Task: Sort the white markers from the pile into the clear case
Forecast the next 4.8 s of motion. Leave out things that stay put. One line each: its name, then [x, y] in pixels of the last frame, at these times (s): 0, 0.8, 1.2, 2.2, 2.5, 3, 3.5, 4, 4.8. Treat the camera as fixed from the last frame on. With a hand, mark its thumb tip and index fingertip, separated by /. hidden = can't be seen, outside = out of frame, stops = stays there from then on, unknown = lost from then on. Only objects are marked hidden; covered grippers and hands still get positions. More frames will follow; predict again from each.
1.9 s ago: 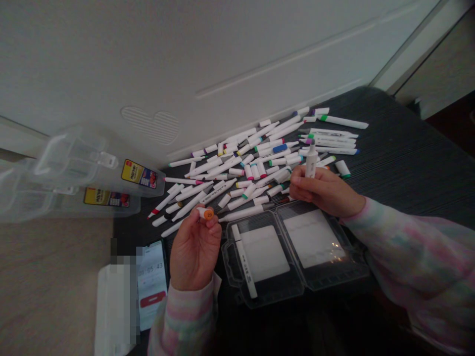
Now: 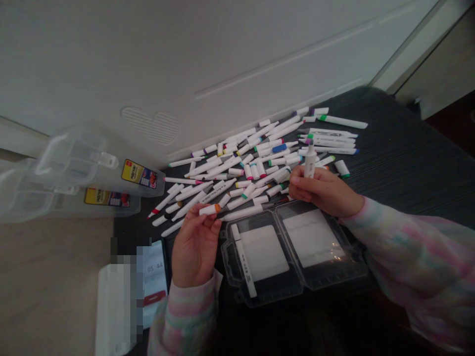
white marker cap with orange end: [210, 210] [218, 208] [225, 204] [233, 199] stops
left hand: [208, 216]/[203, 205] [219, 214]/[212, 206] [229, 217]/[226, 205] [233, 218]/[235, 208] [234, 219]/[237, 208] stops

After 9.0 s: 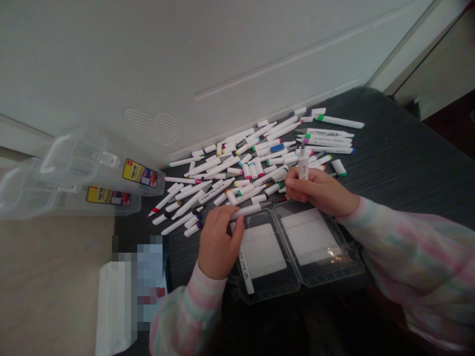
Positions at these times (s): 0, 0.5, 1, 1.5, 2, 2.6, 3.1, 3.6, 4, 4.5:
uncapped white marker: [304, 163] [304, 163] [303, 163] [303, 163] [303, 164] [297, 184] [304, 162] [306, 158] [364, 125] [296, 177]
right hand: [285, 181]/[293, 190] [285, 182]/[294, 190] [284, 182]/[294, 191] [285, 182]/[294, 191] [285, 182]/[293, 191] [287, 190]/[294, 197] [298, 166]/[287, 171] [306, 158]/[291, 156] [338, 137]/[338, 135] [293, 178]/[279, 174]

